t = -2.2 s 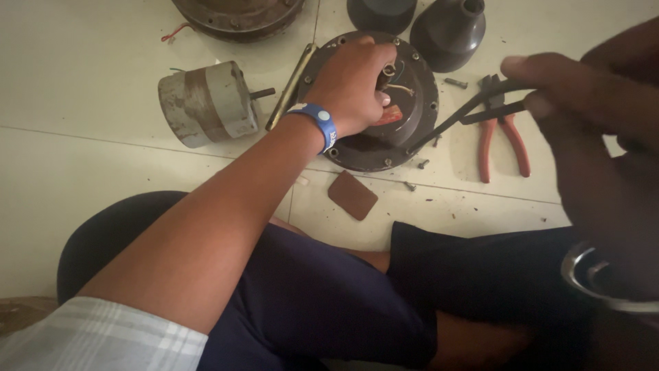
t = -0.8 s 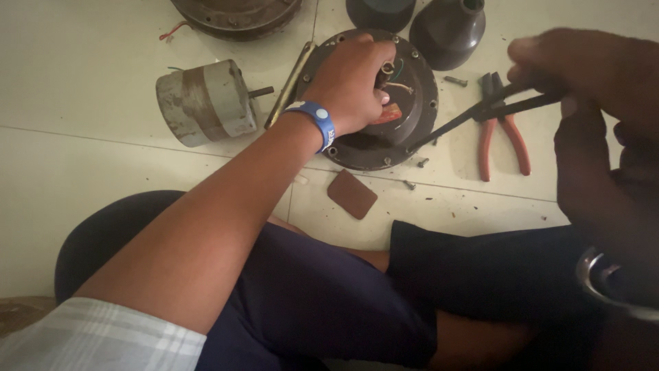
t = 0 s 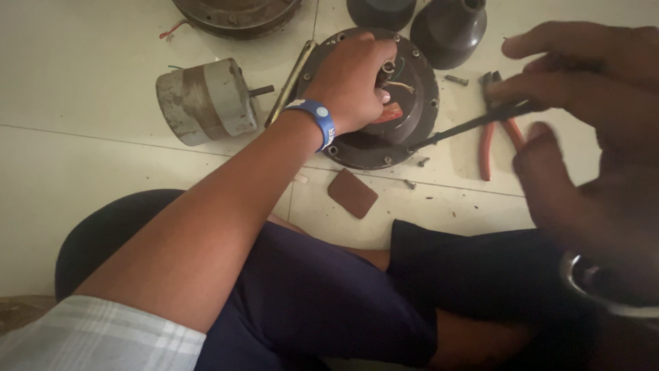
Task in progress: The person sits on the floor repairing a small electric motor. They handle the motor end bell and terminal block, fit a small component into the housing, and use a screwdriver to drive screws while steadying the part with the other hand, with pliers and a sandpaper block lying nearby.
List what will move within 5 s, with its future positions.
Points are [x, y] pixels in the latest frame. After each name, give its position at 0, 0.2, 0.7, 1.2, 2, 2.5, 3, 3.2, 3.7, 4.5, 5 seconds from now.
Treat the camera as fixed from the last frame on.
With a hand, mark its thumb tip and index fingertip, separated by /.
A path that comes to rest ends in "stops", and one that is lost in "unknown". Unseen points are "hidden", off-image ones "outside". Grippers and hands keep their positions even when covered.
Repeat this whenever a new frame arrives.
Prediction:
black loop-handled screwdriver: [505, 112] [510, 118] [504, 116] [488, 120] [475, 133] [486, 130] [495, 112] [500, 108] [500, 115] [472, 124] [501, 117]
right hand: [547, 130]/[509, 97] [540, 88]/[521, 50] [520, 93]/[535, 25] [443, 138]/[449, 117] [443, 135]/[504, 64] [447, 132]/[526, 56] [457, 132]/[507, 69] [455, 131]/[454, 119] [446, 137]/[463, 109] [454, 132]/[473, 86] [468, 128]/[491, 83]

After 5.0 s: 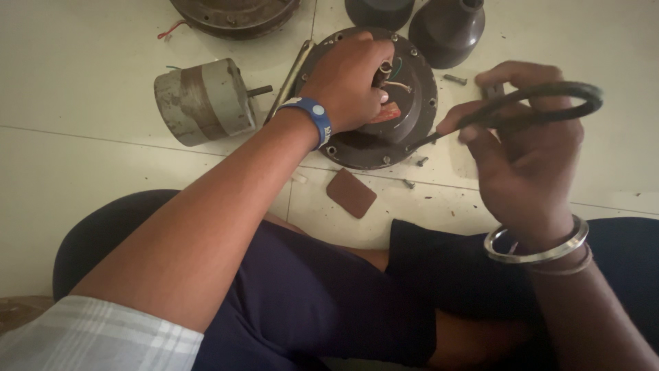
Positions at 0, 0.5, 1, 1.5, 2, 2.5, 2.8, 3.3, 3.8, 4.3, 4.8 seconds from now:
black loop-handled screwdriver: [499, 115] [497, 116] [500, 106] [476, 103] [483, 106] [472, 116] [472, 134] [470, 137] [461, 145] [463, 134] [450, 141]
small metal screw: [408, 149] [407, 149] [405, 150] [403, 150] [404, 150] [403, 151] [400, 152] [399, 154] [396, 156] stops
left hand: [381, 96]/[379, 74] [379, 98]/[377, 74] [376, 97]/[373, 75] [376, 97]/[373, 75] [375, 98]/[373, 77] [374, 101]/[371, 81] [372, 101]/[372, 75] [370, 105]/[371, 81] [369, 113]/[366, 89] [366, 110]/[364, 91] [365, 117]/[361, 97]
right hand: [466, 126]/[489, 81] [449, 130]/[453, 118] [450, 130]/[465, 92] [450, 130]/[463, 84] [443, 129]/[452, 110] [442, 135]/[448, 111] [439, 140]/[444, 121] [432, 146]/[440, 126] [423, 149]/[436, 130] [429, 146]/[437, 131] [418, 159]/[418, 146]

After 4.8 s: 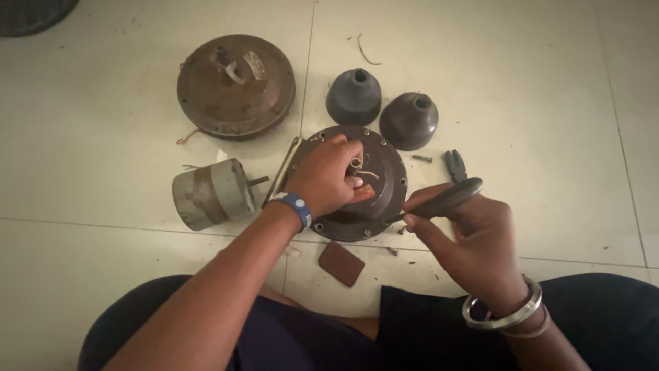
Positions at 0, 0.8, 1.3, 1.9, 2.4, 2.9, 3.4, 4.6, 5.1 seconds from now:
black loop-handled screwdriver: [438, 202] [433, 198] [423, 204] [424, 214] [426, 214] [428, 215] [426, 203] [414, 220] [436, 216]
right hand: [410, 221]/[409, 208] [409, 218]/[413, 202] [411, 217]/[407, 202] [405, 219]/[408, 207] [401, 222]/[404, 211] [401, 220]/[406, 206] [397, 221]/[402, 206] [398, 223]/[396, 211] [408, 219]/[401, 189]

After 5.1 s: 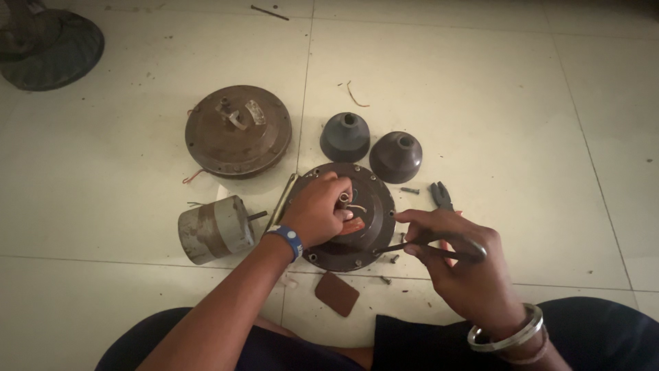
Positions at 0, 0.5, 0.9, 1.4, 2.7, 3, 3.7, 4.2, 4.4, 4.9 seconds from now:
black loop-handled screwdriver: [432, 244] [471, 229] [406, 261] [405, 257] [446, 208] [443, 205] [451, 209] [446, 215] [444, 213] [440, 216]
small metal screw: [376, 251] [378, 252] [377, 258] [378, 252] [407, 277] stops
small metal screw: [358, 263] [358, 263] hidden hidden hidden hidden [388, 241] stops
right hand: [406, 247]/[397, 218] [436, 231]/[425, 226] [378, 259]/[385, 249] [389, 254]/[384, 242] [444, 224]/[435, 200] [429, 217]/[432, 197] [427, 214]/[437, 202] [421, 221]/[431, 207] [421, 221]/[431, 207] [416, 226]/[422, 209]

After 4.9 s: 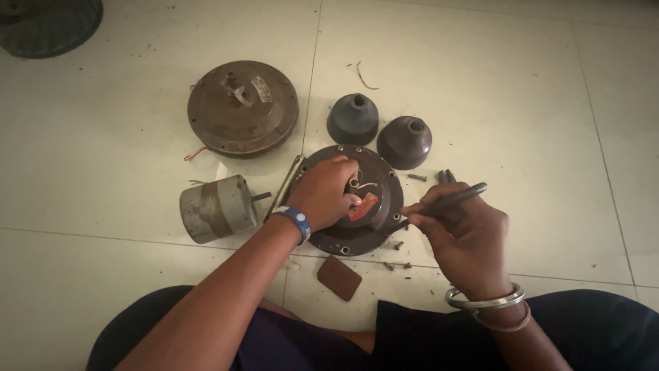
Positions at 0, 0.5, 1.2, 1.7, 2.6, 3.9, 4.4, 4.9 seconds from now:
black loop-handled screwdriver: [441, 206] [431, 206] [422, 219] [417, 220] [437, 210] [438, 218] [438, 212] [429, 211]
right hand: [417, 216]/[424, 199] [422, 220]/[413, 175] [403, 232]/[398, 213] [404, 230]/[398, 215] [414, 226]/[408, 211] [407, 228]/[408, 201] [412, 229]/[405, 196] [411, 227]/[410, 203]

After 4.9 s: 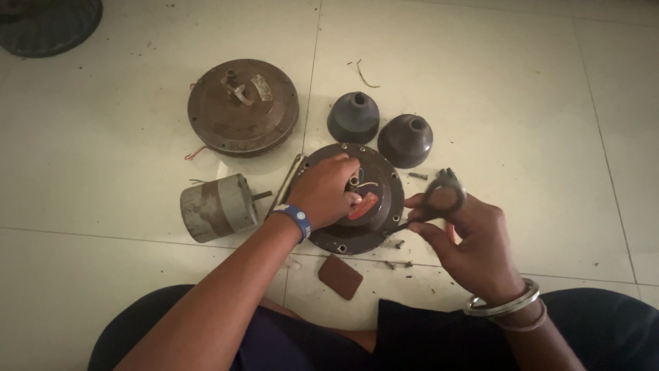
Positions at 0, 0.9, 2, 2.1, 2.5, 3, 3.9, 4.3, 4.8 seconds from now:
black loop-handled screwdriver: [429, 209] [438, 219] [444, 219] [440, 224] [437, 228] [424, 208] stops
right hand: [412, 225]/[410, 201] [407, 229]/[408, 193] [439, 216]/[440, 194] [433, 221]/[436, 200] [428, 227]/[428, 207] [375, 242]/[386, 234] [385, 233]/[385, 229] [384, 235]/[386, 228] [384, 239]/[381, 226]

